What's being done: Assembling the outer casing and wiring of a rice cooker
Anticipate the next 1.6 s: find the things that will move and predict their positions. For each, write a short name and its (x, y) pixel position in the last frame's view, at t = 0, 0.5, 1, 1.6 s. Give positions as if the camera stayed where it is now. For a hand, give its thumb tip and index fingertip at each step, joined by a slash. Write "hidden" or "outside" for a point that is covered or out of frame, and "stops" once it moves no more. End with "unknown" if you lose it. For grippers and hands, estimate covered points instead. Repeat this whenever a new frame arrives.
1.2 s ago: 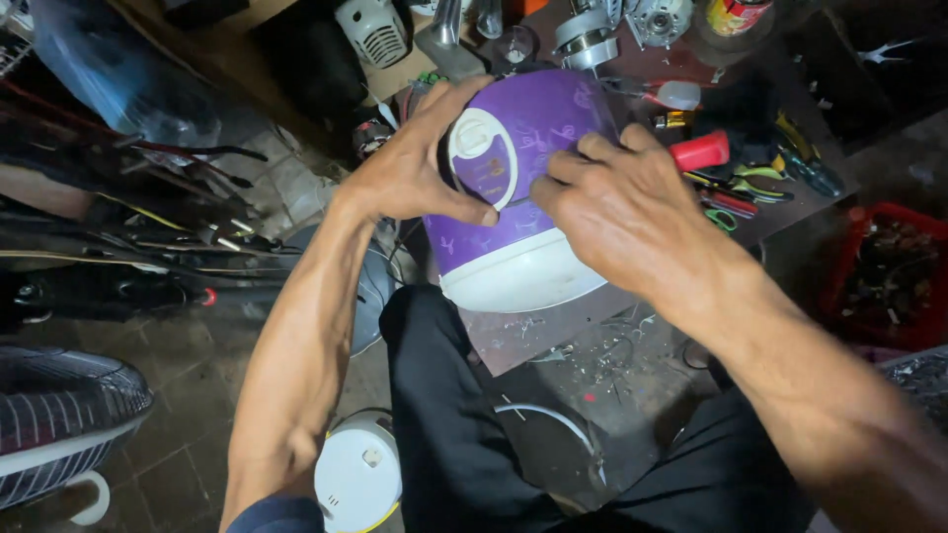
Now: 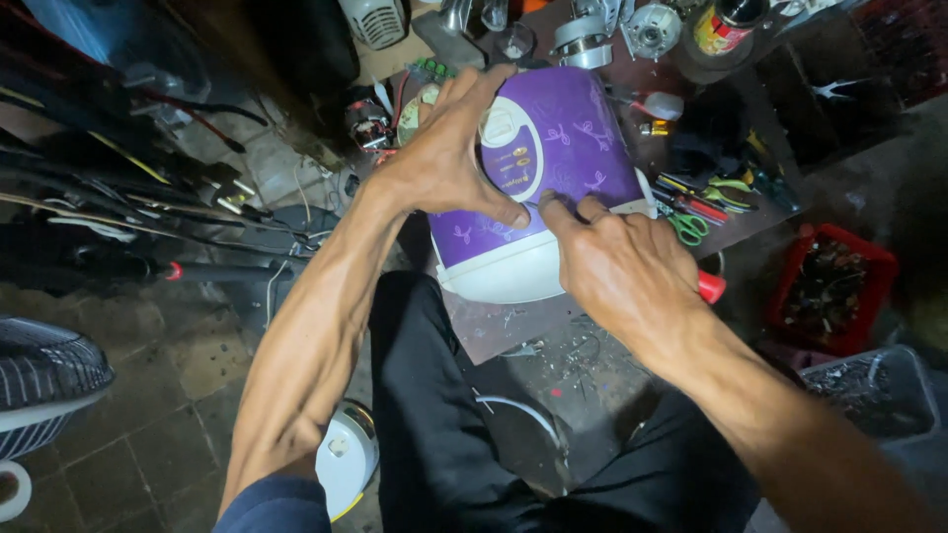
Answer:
purple and white rice cooker: (536, 181) (535, 191) (538, 200) (540, 232)
red-handled screwdriver: (699, 281) (720, 283) (632, 219) (653, 218)
left hand: (529, 228)/(514, 67) (534, 200)/(532, 73) (536, 218)/(537, 87) (534, 223)/(540, 125)
right hand: (572, 243)/(556, 198) (591, 244)/(558, 209) (588, 218)/(596, 200) (598, 207)/(622, 210)

